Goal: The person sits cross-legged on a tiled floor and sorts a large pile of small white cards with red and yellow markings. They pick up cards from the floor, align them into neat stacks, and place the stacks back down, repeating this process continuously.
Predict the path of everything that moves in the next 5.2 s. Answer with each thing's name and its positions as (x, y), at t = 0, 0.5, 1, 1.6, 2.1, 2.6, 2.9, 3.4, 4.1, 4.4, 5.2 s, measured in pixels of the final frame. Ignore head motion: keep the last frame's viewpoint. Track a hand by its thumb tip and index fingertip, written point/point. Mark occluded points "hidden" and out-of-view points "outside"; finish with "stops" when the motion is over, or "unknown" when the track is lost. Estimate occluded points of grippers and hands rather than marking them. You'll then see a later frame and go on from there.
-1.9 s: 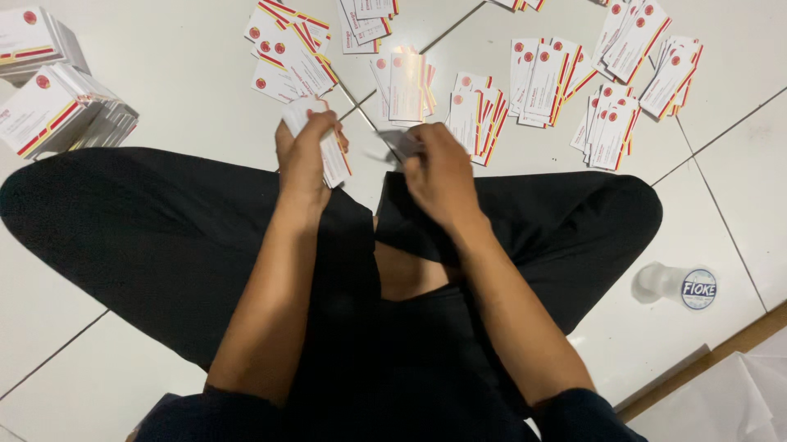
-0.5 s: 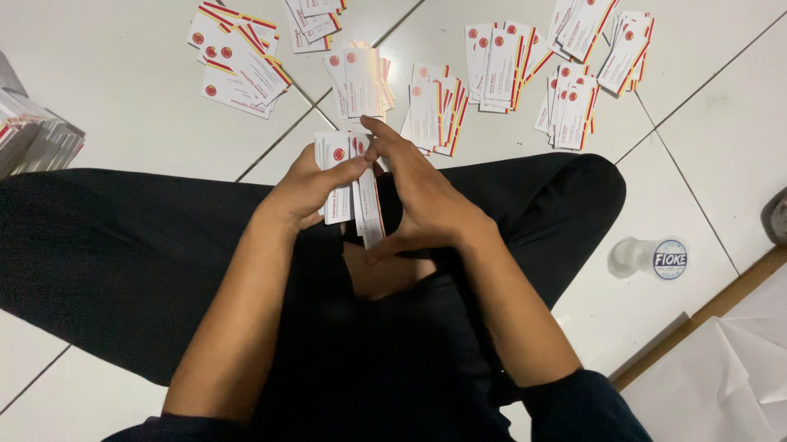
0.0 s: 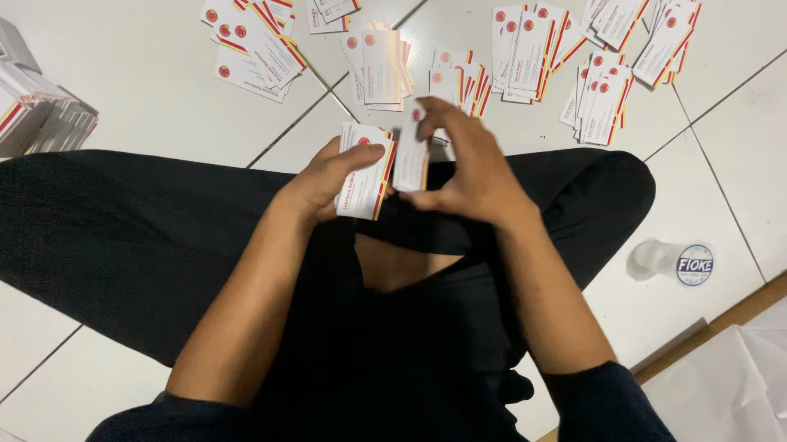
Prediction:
stack of white business cards: (364, 172) (359, 157) (357, 153) (366, 154) (359, 152) (354, 151) (354, 149) (356, 146) (358, 152) (357, 148) (242, 114)
small bunch of business cards 1: (412, 147) (542, 60) stops
small bunch of business cards 2: hidden hidden (395, 150) (422, 149) (412, 174) (413, 152) (440, 131) (397, 173) (413, 174) (397, 173) (327, 142)
left hand: (388, 152)/(384, 148) (372, 153)/(371, 126) (371, 138)/(361, 122) (387, 150)/(385, 123) (396, 167)/(373, 132) (383, 170)/(369, 126) (393, 166)/(373, 124) (405, 161)/(389, 122) (398, 168)/(385, 124) (397, 182)/(387, 130) (258, 129)/(247, 91)
right hand: (401, 202)/(423, 137) (522, 96)/(551, 32) (382, 153)/(390, 132) (404, 145)/(408, 126) (407, 168)/(406, 165) (407, 137)/(404, 138) (440, 123)/(469, 79) (385, 155)/(390, 162) (405, 149)/(402, 136) (380, 153)/(386, 152) (355, 162)/(337, 144)

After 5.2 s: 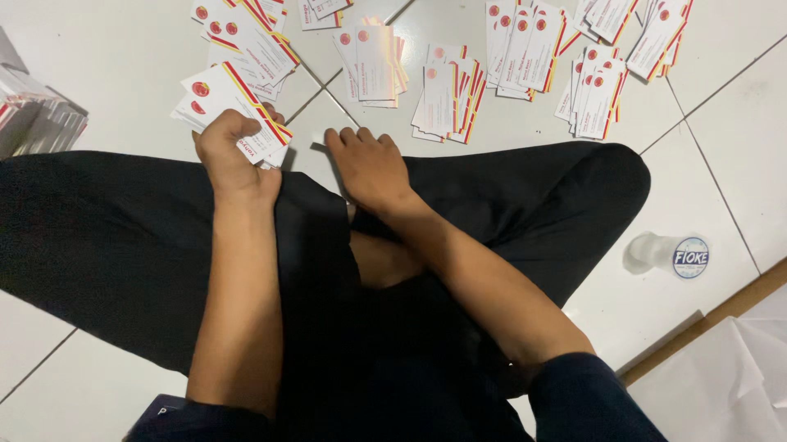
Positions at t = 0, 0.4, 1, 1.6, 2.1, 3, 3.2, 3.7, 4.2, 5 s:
stack of white business cards: (236, 113) (283, 122) (315, 130) (323, 142) (330, 142) (331, 141) (283, 123) (265, 115) (282, 101) (323, 145)
small bunch of business cards 2: (322, 140) (366, 152) (377, 147) (390, 141) (408, 137) (387, 154) (386, 136) (341, 68) hidden hidden
left hand: (253, 127)/(241, 89) (315, 130)/(303, 101) (361, 127)/(345, 89) (360, 139)/(344, 102) (360, 143)/(344, 108) (370, 136)/(352, 107) (307, 103)/(291, 91) (269, 106)/(268, 81) (298, 108)/(293, 70) (356, 146)/(342, 117)
right hand: (351, 160)/(333, 142) (378, 168)/(366, 132) (335, 135)/(363, 83) (370, 147)/(382, 110) (402, 124)/(397, 112) (362, 159)/(372, 130) (386, 149)/(383, 128) (359, 94)/(354, 67) unknown

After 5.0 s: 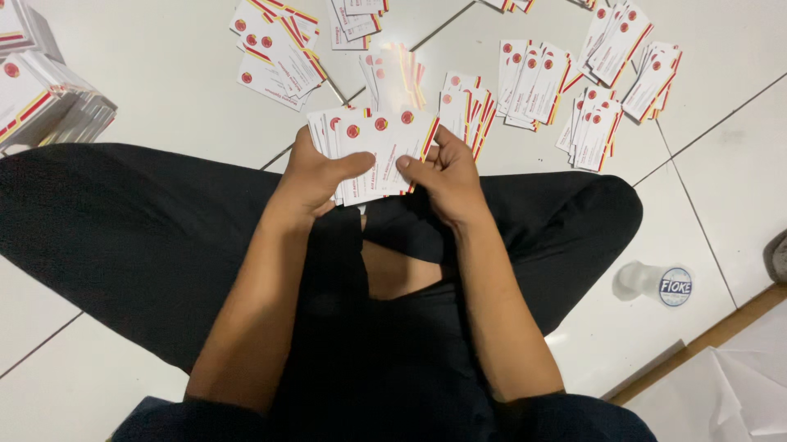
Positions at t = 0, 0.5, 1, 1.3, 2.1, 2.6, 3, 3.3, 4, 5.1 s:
stack of white business cards: (350, 153) (359, 162) (359, 161) (352, 157) (290, 131) (341, 137) (341, 134) (351, 140) (349, 136) (358, 158)
small bunch of business cards 3: (408, 147) (426, 157) (416, 165) (422, 159) (369, 146) (404, 131) (409, 130) (395, 144) outside outside
left hand: (381, 157)/(370, 129) (389, 166)/(375, 134) (387, 144)/(371, 126) (380, 153)/(369, 128) (305, 128)/(295, 108) (381, 139)/(363, 111) (385, 129)/(362, 99) (387, 135)/(370, 115) (366, 123)/(362, 111) (380, 157)/(375, 129)
right hand: (393, 155)/(402, 132) (410, 158)/(410, 140) (397, 168)/(405, 141) (414, 158)/(415, 134) (380, 153)/(375, 131) (400, 137)/(403, 110) (402, 133)/(411, 105) (393, 148)/(394, 130) outside (426, 147)/(434, 130)

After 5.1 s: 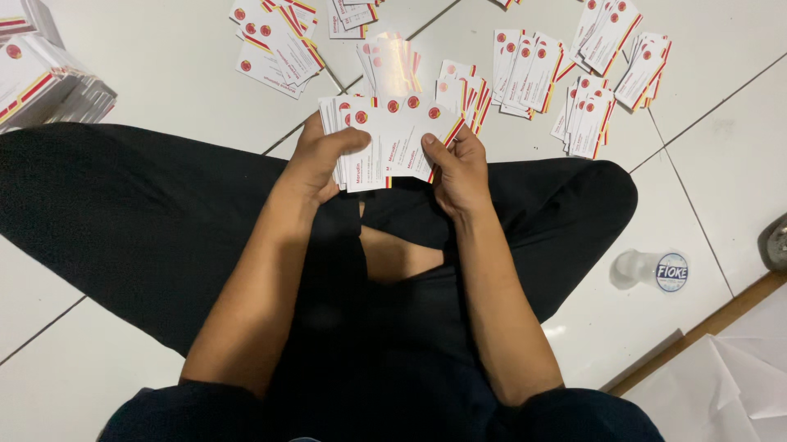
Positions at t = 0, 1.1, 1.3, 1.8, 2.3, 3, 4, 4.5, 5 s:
stack of white business cards: (357, 142) (288, 109) (294, 111) (366, 144) (359, 138) (356, 137) (301, 104) (241, 50) (263, 52)
small bunch of business cards 4: (418, 138) (342, 140) (354, 129) (403, 147) (397, 152) (386, 153) (322, 64) outside outside
left hand: (378, 141)/(372, 114) (300, 90)/(306, 75) (307, 100)/(311, 75) (399, 154)/(387, 124) (401, 146)/(384, 111) (399, 136)/(388, 119) (324, 81)/(327, 71) (228, 40)/(275, 20) (274, 41)/(263, 31)
right hand: (422, 131)/(431, 116) (369, 147)/(354, 131) (375, 142)/(350, 87) (412, 141)/(404, 106) (399, 153)/(395, 98) (383, 202)/(395, 143) (325, 117)/(314, 46) unknown

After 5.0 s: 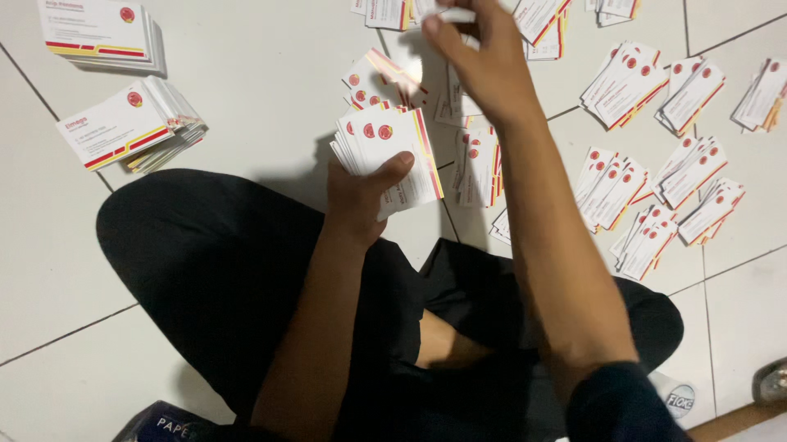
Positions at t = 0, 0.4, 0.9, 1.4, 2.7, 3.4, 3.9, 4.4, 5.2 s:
stack of white business cards: (391, 157) (417, 183) (425, 223) (424, 208) (444, 192) (454, 248) (449, 250) (445, 240) (449, 235)
small bunch of business cards 5: hidden (473, 189) (497, 231) (507, 229) outside (571, 92) hidden hidden hidden
left hand: (410, 158)/(393, 130) (443, 188)/(420, 163) (476, 244)/(452, 192) (443, 219)/(431, 183) (455, 201)/(462, 183) (465, 245)/(462, 224) (482, 259)/(472, 225) (477, 261)/(472, 222) (486, 247)/(472, 211)

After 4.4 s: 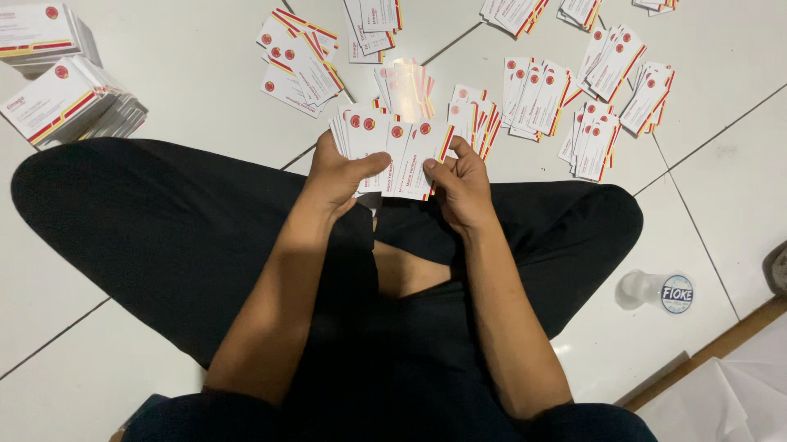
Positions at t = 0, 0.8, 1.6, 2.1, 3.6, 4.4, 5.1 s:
stack of white business cards: (362, 147) (367, 145) (373, 147) (329, 134) (384, 148) (375, 161) (374, 152)
small bunch of business cards 6: (418, 157) (414, 159) (417, 162) (373, 165) hidden hidden hidden
small bunch of business cards 7: hidden hidden hidden hidden hidden (416, 173) (459, 162)
left hand: (395, 159)/(384, 128) (400, 145)/(386, 122) (412, 160)/(395, 134) (350, 118)/(339, 117) (399, 148)/(394, 131) (406, 162)/(399, 138) (397, 155)/(384, 126)
right hand: (422, 160)/(431, 142) (413, 165)/(427, 145) (415, 164)/(425, 139) (394, 172)/(384, 156) (586, 81)/(591, 78) (414, 179)/(425, 155) (457, 161)/(464, 142)

